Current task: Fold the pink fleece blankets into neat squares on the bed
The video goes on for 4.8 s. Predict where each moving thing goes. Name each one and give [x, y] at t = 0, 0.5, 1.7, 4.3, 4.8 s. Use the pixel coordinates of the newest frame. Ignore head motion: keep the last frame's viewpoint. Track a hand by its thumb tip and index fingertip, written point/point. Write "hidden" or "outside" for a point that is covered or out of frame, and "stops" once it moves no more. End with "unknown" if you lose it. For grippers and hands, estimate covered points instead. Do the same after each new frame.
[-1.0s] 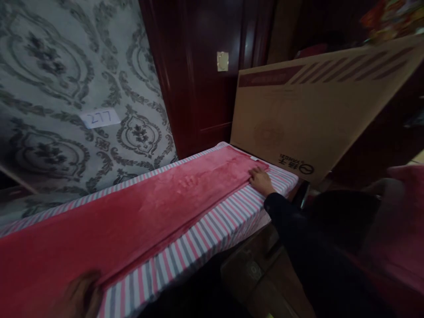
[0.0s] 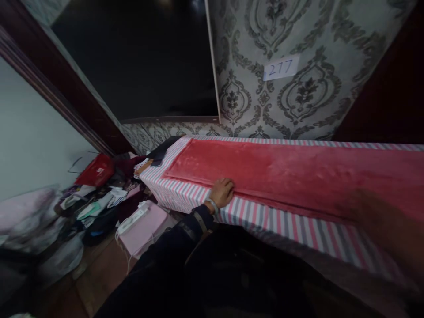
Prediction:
left hand: [232, 191]/[235, 189] [198, 184]/[199, 179] [192, 176]/[193, 167] unknown
right hand: [349, 209]/[333, 194] [275, 205]/[271, 195] [237, 195]/[233, 183] [243, 187]/[241, 178] [263, 172]/[267, 162]

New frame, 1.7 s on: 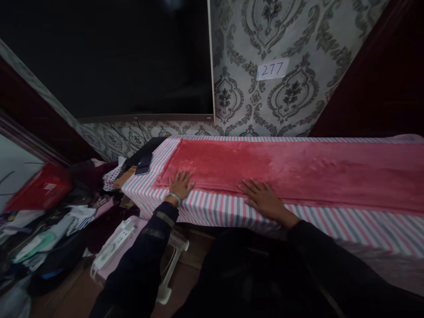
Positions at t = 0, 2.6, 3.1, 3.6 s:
right hand: [247, 195]/[239, 183] [251, 186]/[246, 177] [268, 168]/[268, 159] [277, 161]/[276, 153]

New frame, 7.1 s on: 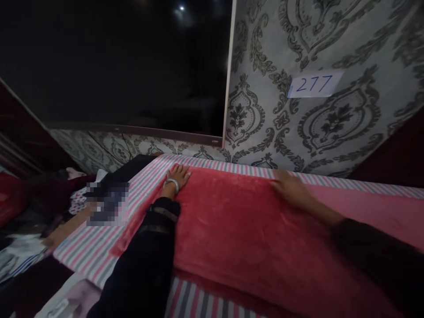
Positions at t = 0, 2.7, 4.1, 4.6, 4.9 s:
pink fleece blanket: [331, 238] [331, 238] [349, 234] [346, 231] [351, 229]
left hand: [189, 173]/[188, 167] [242, 187]/[236, 177] [146, 227]/[137, 213] [152, 206]/[149, 205] [233, 211]/[230, 204]
right hand: [252, 179]/[251, 174] [415, 240]/[385, 226] [342, 265]/[324, 238] [338, 258]/[324, 234] [341, 259]/[326, 234]

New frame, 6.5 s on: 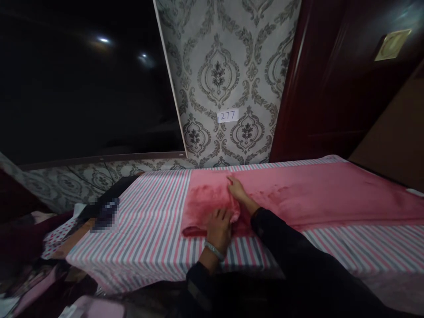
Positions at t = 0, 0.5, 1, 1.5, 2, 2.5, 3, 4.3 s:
left hand: [226, 224]/[232, 215] [230, 233]/[236, 220] [232, 233]/[237, 219] [236, 232]/[238, 219] [194, 230]/[196, 211] [186, 232]/[190, 216] [188, 231]/[191, 221] [187, 225]/[192, 224]
right hand: [226, 188]/[223, 176] [227, 182]/[225, 173] [227, 182]/[225, 172] [232, 210]/[231, 194] [234, 204]/[231, 192] [237, 209]/[234, 196] [246, 232]/[238, 213] [245, 222]/[236, 222]

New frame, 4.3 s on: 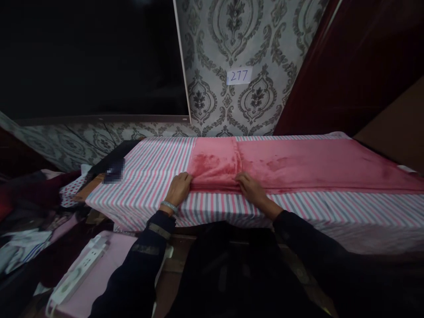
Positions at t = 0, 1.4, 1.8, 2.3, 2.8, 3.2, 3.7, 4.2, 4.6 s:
left hand: [188, 182]/[193, 182] [189, 182]/[195, 178] [209, 178]/[206, 166] [207, 179]/[204, 167] [214, 174]/[211, 162] [211, 172]/[210, 162] [212, 146]/[208, 141] stops
right hand: [240, 182]/[233, 181] [241, 182]/[237, 182] [223, 179]/[223, 168] [223, 180]/[223, 169] [219, 164]/[219, 153] [225, 156]/[223, 150] [230, 142]/[232, 136] [231, 141]/[230, 137] [219, 149]/[226, 143]

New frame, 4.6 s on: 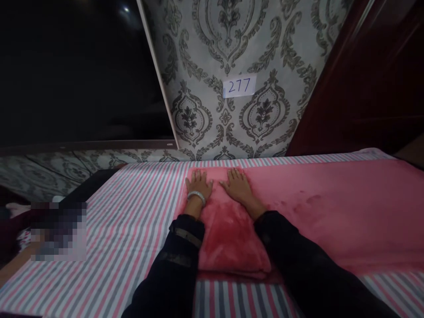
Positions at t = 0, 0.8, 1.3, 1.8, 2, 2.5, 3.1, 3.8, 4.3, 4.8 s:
left hand: [211, 181]/[205, 173] [220, 183]/[221, 174] [198, 183]/[191, 174] [210, 209]/[206, 193] unknown
right hand: [221, 182]/[228, 172] [225, 182]/[226, 173] [225, 181]/[226, 172] [225, 181]/[227, 172] [226, 182]/[227, 174] [224, 215]/[229, 197] [228, 213]/[229, 197] [229, 244]/[225, 221] [226, 240]/[222, 219] [223, 264]/[220, 232]

